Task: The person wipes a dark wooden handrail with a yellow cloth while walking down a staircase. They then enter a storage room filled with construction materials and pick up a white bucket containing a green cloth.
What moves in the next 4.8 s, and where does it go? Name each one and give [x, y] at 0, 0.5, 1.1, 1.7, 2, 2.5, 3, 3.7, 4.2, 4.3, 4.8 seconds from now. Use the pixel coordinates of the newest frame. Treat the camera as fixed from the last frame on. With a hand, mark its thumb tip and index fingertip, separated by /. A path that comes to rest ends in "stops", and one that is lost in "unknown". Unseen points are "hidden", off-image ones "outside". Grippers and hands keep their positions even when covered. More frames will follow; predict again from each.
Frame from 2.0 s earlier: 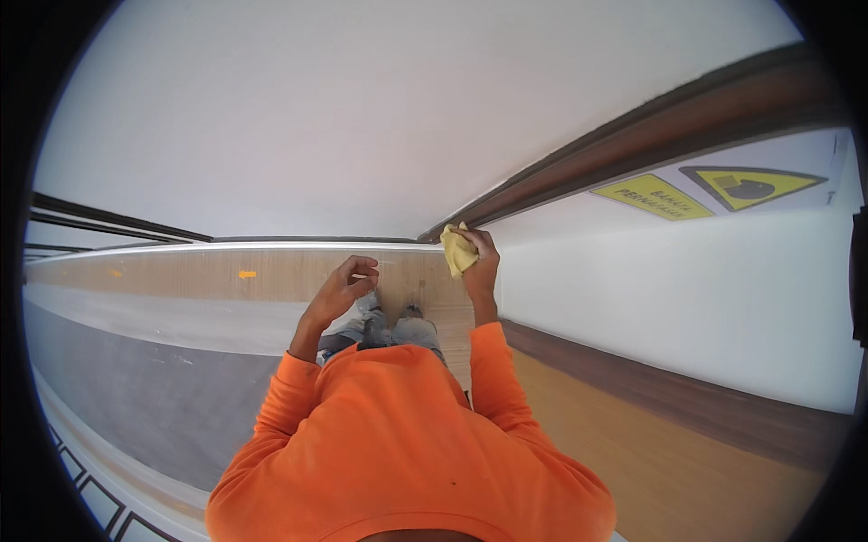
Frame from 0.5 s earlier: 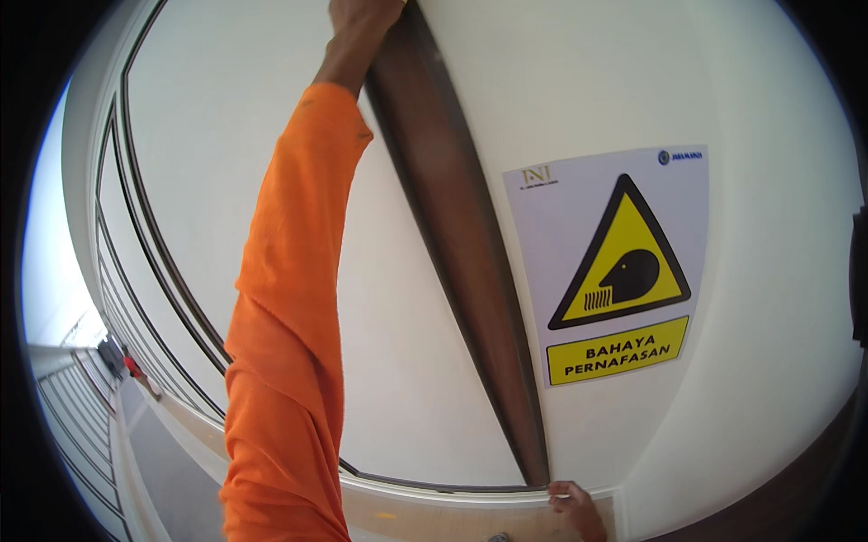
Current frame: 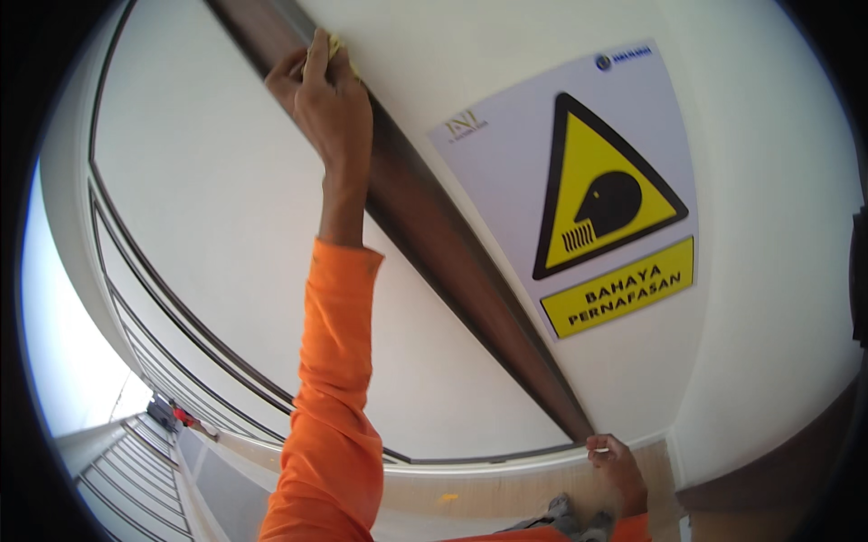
yellow cloth: [338, 53] [506, 321] [497, 294] [576, 409] [593, 434] [589, 446] [595, 442] [571, 405] [581, 401] stops
left hand: [343, 52]/[325, 34] [509, 318]/[495, 298] [509, 295]/[493, 287] [575, 411]/[579, 404] [593, 439]/[600, 434] [588, 446]/[590, 439] [587, 458]/[595, 447] [584, 465]/[591, 460] [572, 460]/[576, 456] stops
right hand: [591, 454]/[592, 443] [627, 471]/[628, 463] [613, 442]/[612, 435] [630, 434]/[630, 429] [646, 444]/[647, 441] [611, 452]/[612, 445] [600, 439]/[601, 437] [573, 404]/[579, 400] [578, 397]/[584, 392] [580, 395]/[587, 390] [589, 398]/[588, 393]

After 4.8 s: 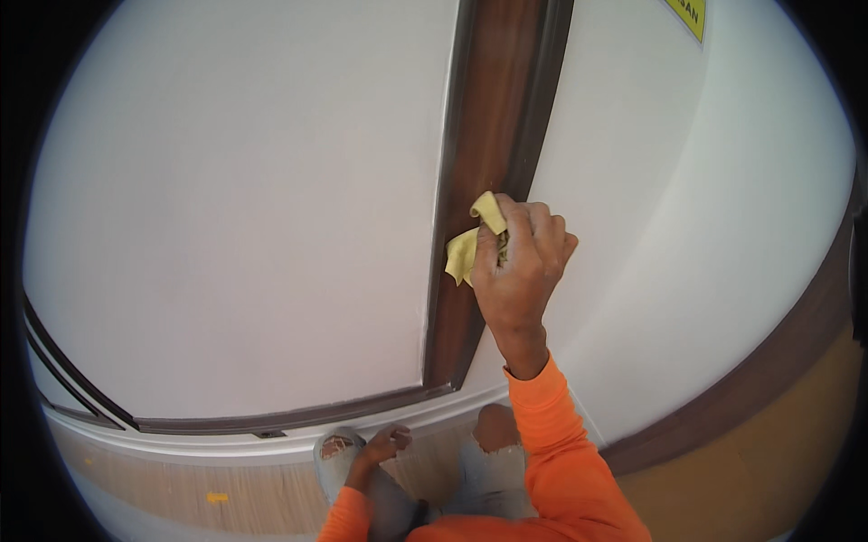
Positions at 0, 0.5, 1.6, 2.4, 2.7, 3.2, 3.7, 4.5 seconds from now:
yellow cloth: [472, 241] [479, 231] [500, 211] [474, 266] [474, 250] [508, 305] [508, 244] [515, 236]
right hand: [489, 227]/[499, 197] [501, 206]/[499, 171] [532, 134]/[526, 94] [510, 179]/[504, 153] [512, 173]/[504, 139] [549, 167]/[560, 153] [534, 138]/[548, 130] [523, 138]/[547, 139]

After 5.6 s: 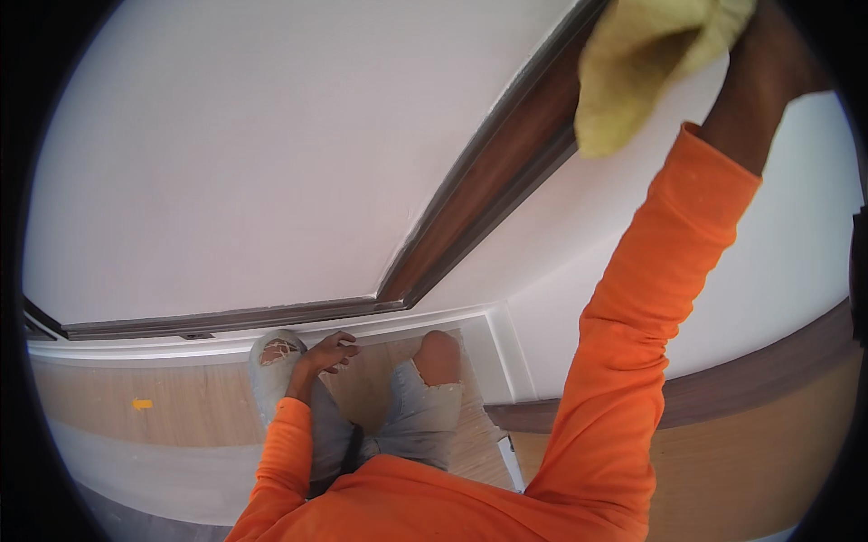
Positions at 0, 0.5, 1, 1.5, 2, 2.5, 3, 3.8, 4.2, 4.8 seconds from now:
yellow cloth: hidden [554, 67] [424, 244] [384, 305] [389, 311] [378, 333] [390, 343] [376, 328] [372, 344] [389, 336]
left hand: [360, 349]/[352, 342] [360, 350]/[352, 341] [358, 353]/[350, 346] [361, 351]/[352, 345] [359, 348]/[349, 342] [356, 342]/[360, 331] [359, 367]/[364, 341] [358, 353]/[365, 335] [367, 371]/[375, 355] [389, 363]/[395, 344]

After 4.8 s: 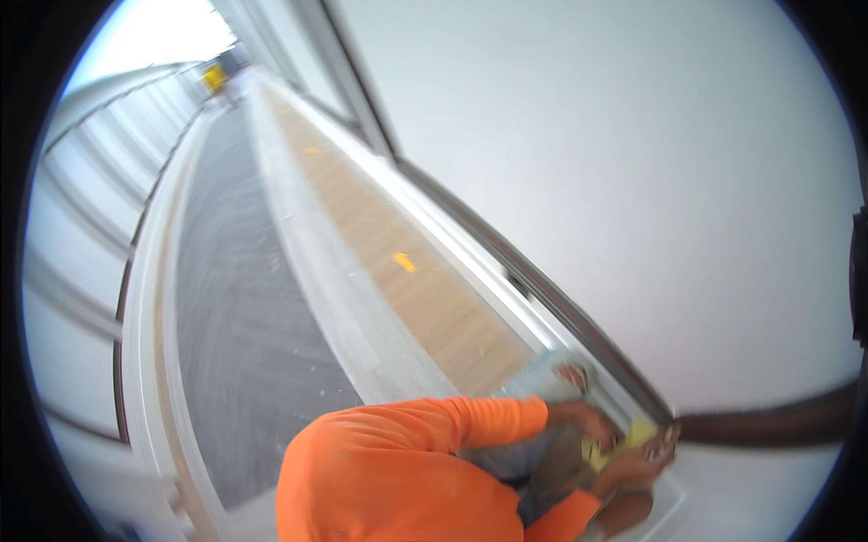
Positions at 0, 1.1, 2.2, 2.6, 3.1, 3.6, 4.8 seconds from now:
yellow cloth: [627, 439] [627, 450] [626, 440] [630, 432] [637, 430] [622, 404] [616, 421]
left hand: [602, 455]/[618, 446] [628, 453]/[633, 454] [639, 435]/[644, 437] [634, 421]/[641, 424] [639, 429]/[646, 424] [618, 410]/[627, 403] [619, 401]/[625, 387]
right hand: [661, 433]/[679, 431] [660, 433]/[668, 429] [652, 435]/[666, 427] [652, 427]/[663, 423] [654, 437]/[659, 432] [638, 408]/[645, 403] [608, 428]/[635, 417]

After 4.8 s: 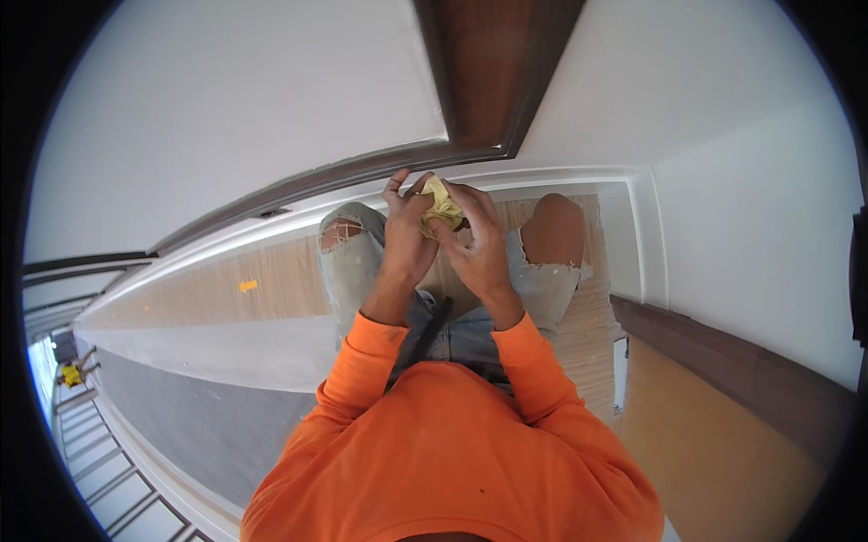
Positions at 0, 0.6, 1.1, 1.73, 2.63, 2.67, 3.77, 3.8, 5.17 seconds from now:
yellow cloth: [441, 206] [445, 160] [439, 162] [319, 198] [473, 115] [463, 114] [229, 414] [219, 417] hidden
left hand: [421, 188]/[418, 170] [333, 244]/[333, 222] [295, 255]/[293, 237] [292, 266]/[288, 250] [369, 319]/[371, 317] [376, 333]/[378, 331] [221, 415]/[239, 402] [216, 419]/[233, 407] [132, 406]/[137, 407]
right hand: [436, 222]/[448, 183] [427, 184]/[446, 152] [424, 174]/[444, 164] [340, 209]/[338, 190] [463, 117]/[474, 110] [456, 117]/[468, 111] [212, 403]/[225, 388] [198, 403]/[213, 389] unknown

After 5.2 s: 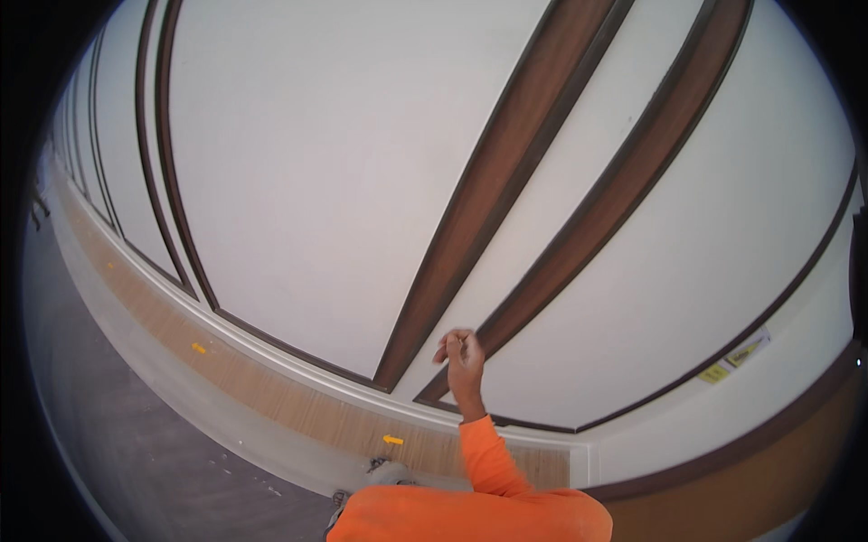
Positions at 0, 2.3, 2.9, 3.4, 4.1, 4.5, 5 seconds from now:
left hand: [287, 495]/[288, 497] [131, 366]/[131, 363] [96, 396]/[100, 398] [69, 401]/[73, 406] unknown
right hand: [454, 337]/[449, 342] [253, 365]/[253, 361] [105, 290]/[107, 293] [102, 303]/[103, 306] [62, 278]/[63, 280] [51, 283]/[52, 286] unknown

